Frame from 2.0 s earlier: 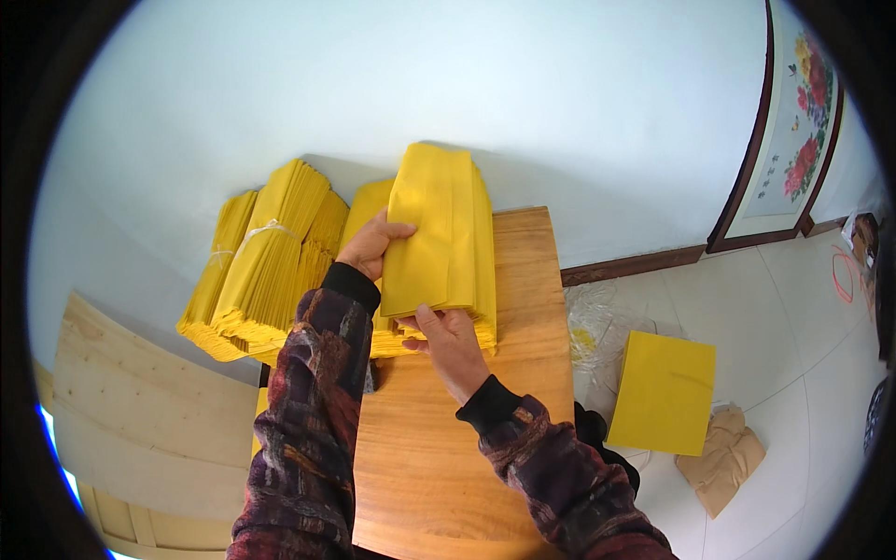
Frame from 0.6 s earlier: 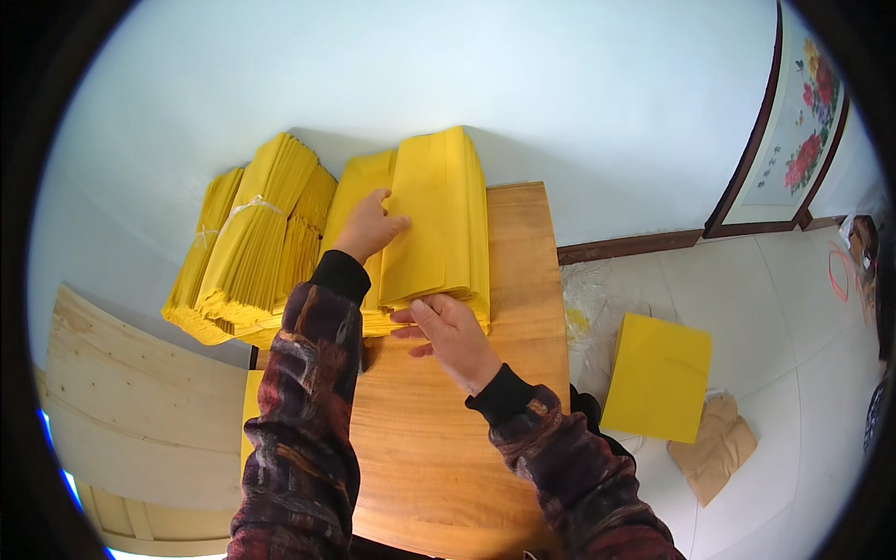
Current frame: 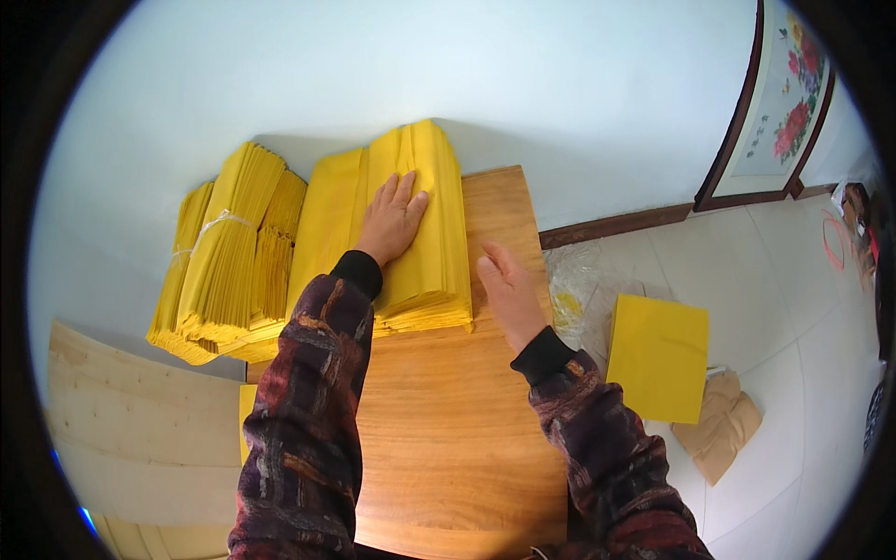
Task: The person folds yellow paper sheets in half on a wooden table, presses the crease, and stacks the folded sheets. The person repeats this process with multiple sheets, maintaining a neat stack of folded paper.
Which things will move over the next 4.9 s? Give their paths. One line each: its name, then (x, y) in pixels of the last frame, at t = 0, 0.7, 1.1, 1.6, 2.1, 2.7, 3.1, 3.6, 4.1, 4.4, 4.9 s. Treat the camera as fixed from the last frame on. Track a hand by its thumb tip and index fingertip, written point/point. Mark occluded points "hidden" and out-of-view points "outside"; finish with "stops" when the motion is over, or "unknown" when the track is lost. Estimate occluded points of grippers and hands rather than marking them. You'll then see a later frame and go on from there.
folded yellow paper: (409, 213) (409, 212) (390, 215) stops
left hand: (422, 196)/(408, 172) (435, 195)/(413, 158) (449, 544)/(434, 516) (354, 542)/(323, 531) (339, 505)/(312, 493) (349, 510)/(320, 496) (347, 509)/(318, 496) (321, 509)/(303, 497) (323, 512)/(305, 499) (319, 518)/(299, 506) (310, 527)/(289, 517)
right hand: (484, 259)/(482, 244) (512, 333)/(513, 305) (520, 428)/(514, 403) (500, 471)/(482, 450) (389, 416)/(372, 396) (354, 355)/(344, 348) (330, 372)/(325, 356) (310, 383)/(314, 355) (311, 386)/(315, 359) (313, 426)/(302, 409) (346, 410)/(331, 389)

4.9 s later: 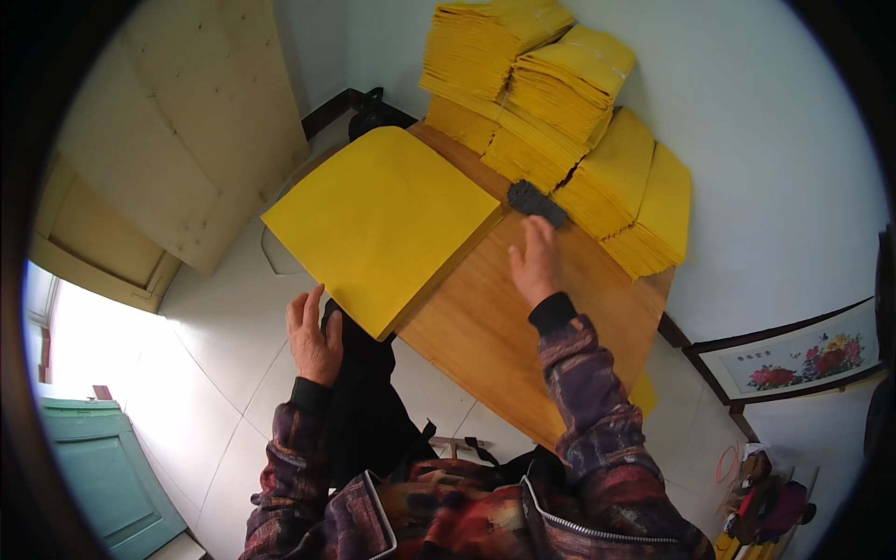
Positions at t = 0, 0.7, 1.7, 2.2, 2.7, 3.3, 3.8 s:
left hand: (334, 314)/(321, 286) (337, 293)/(335, 268) (348, 294)/(359, 275) (359, 296)/(364, 271) (349, 287)/(355, 286) (340, 282)/(348, 287) (350, 272)/(359, 272)
right hand: (511, 246)/(521, 222) (443, 282)/(434, 263) (414, 280)/(412, 277) (399, 257)/(403, 259) (446, 305)/(443, 289) (524, 237)/(537, 220) (519, 257)/(522, 243)

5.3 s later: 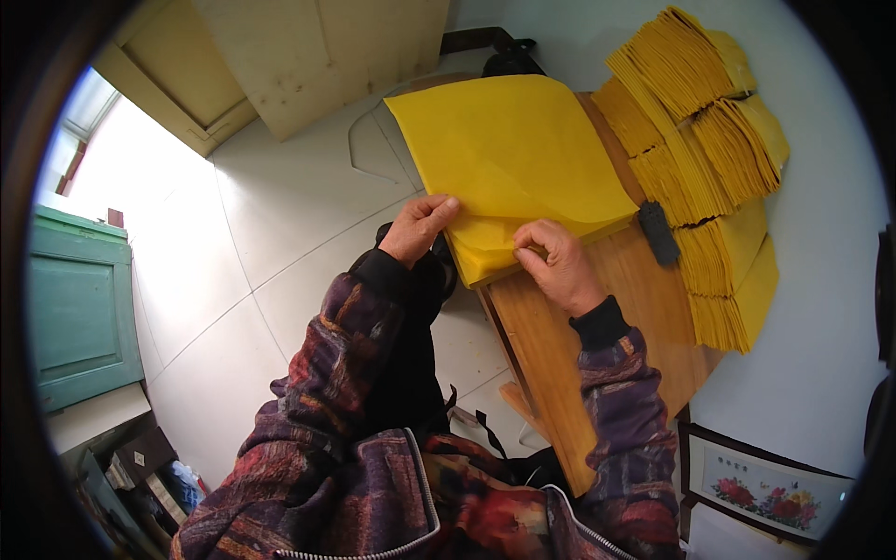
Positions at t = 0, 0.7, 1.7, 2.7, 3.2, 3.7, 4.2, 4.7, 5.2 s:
left hand: (453, 202)/(467, 212) (466, 217)/(475, 214) (459, 209)/(469, 212) (458, 210)/(469, 215) (444, 210)/(453, 214) (457, 209)/(464, 213) (463, 210)/(475, 212) (459, 209)/(473, 215) (451, 203)/(464, 219)
right hand: (524, 250)/(525, 245) (524, 193)/(526, 189) (524, 262)/(520, 252) (527, 258)/(531, 253) (646, 242)/(657, 234) (623, 248)/(627, 243) (515, 268)/(510, 252) (520, 255)/(520, 249) (520, 201)/(524, 203)

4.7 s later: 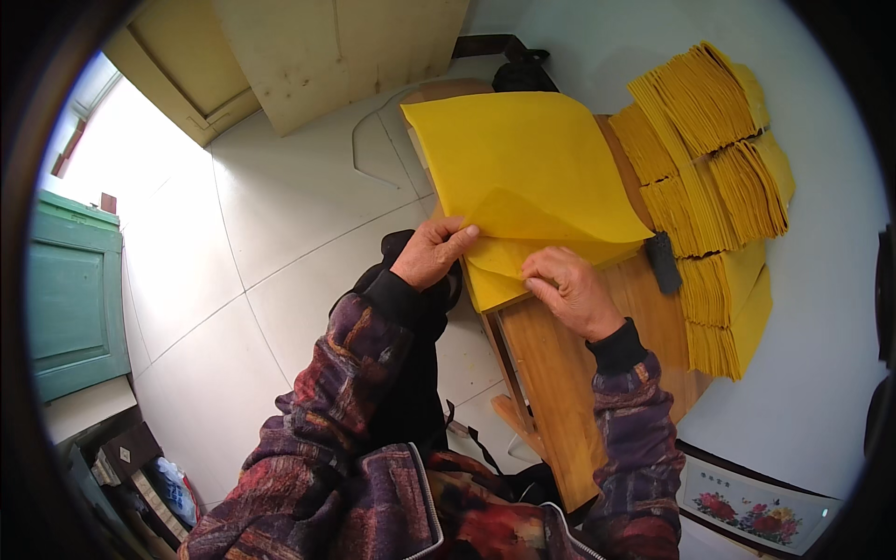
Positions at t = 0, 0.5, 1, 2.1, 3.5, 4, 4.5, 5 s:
right hand: (533, 281)/(534, 276) (541, 230)/(544, 233) (567, 236)/(571, 224) (543, 301)/(543, 280) (547, 259)/(547, 257) (544, 204)/(547, 204) (556, 218)/(566, 208) (542, 236)/(546, 221)

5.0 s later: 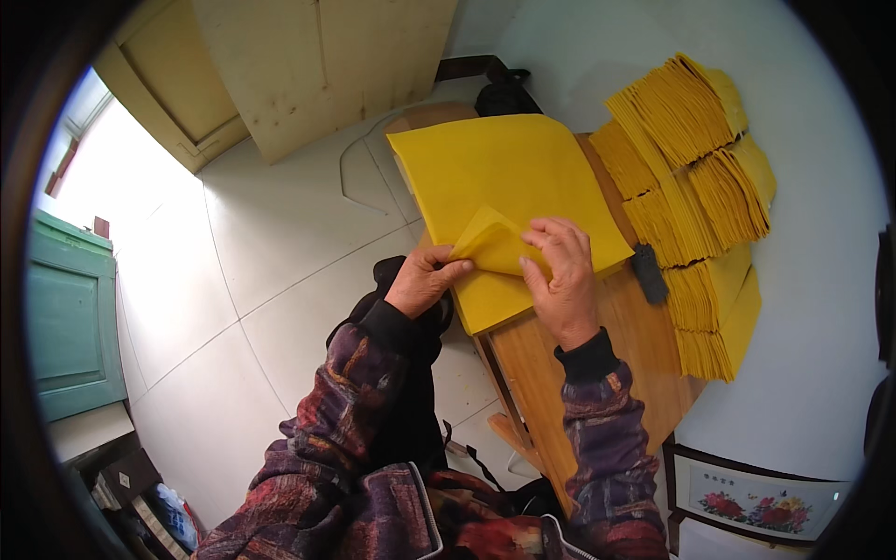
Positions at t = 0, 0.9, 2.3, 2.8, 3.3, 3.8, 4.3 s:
left hand: (469, 265)/(477, 259) (472, 268)/(476, 261) (465, 254)/(472, 260) (465, 254)/(472, 260) (465, 253)/(472, 259) (464, 256)/(466, 264) (453, 255)/(454, 268)
right hand: (528, 259)/(531, 243) (515, 261)/(525, 256) (518, 306)/(519, 301) (520, 302)/(518, 299) (517, 302)/(524, 299) (524, 240)/(533, 241) (569, 305)/(571, 291)

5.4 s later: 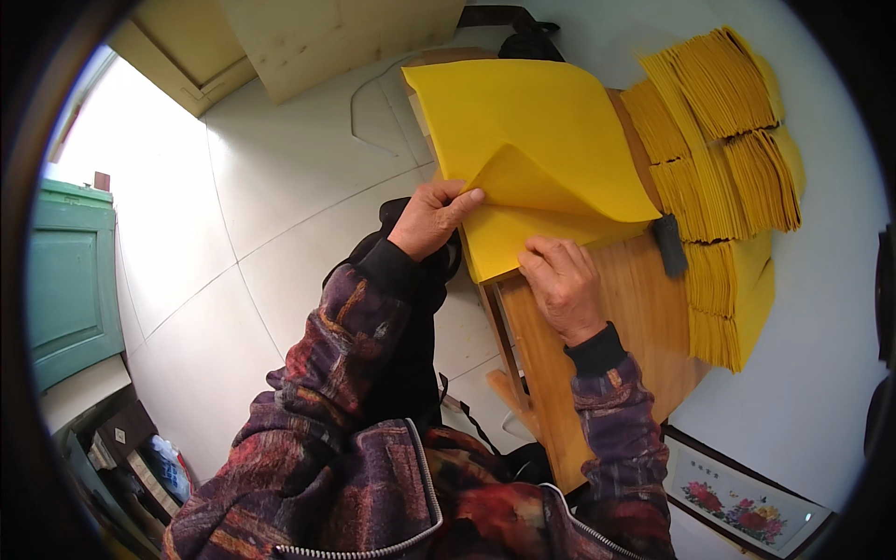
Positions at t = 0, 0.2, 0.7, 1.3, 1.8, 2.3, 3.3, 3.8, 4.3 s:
right hand: (528, 268)/(525, 252) (532, 268)/(526, 251) (534, 261)/(533, 253) (546, 229)/(548, 229) (534, 257)/(535, 235) (530, 260)/(531, 252) (555, 221)/(561, 208) (528, 263)/(531, 257) (537, 247)/(543, 247)

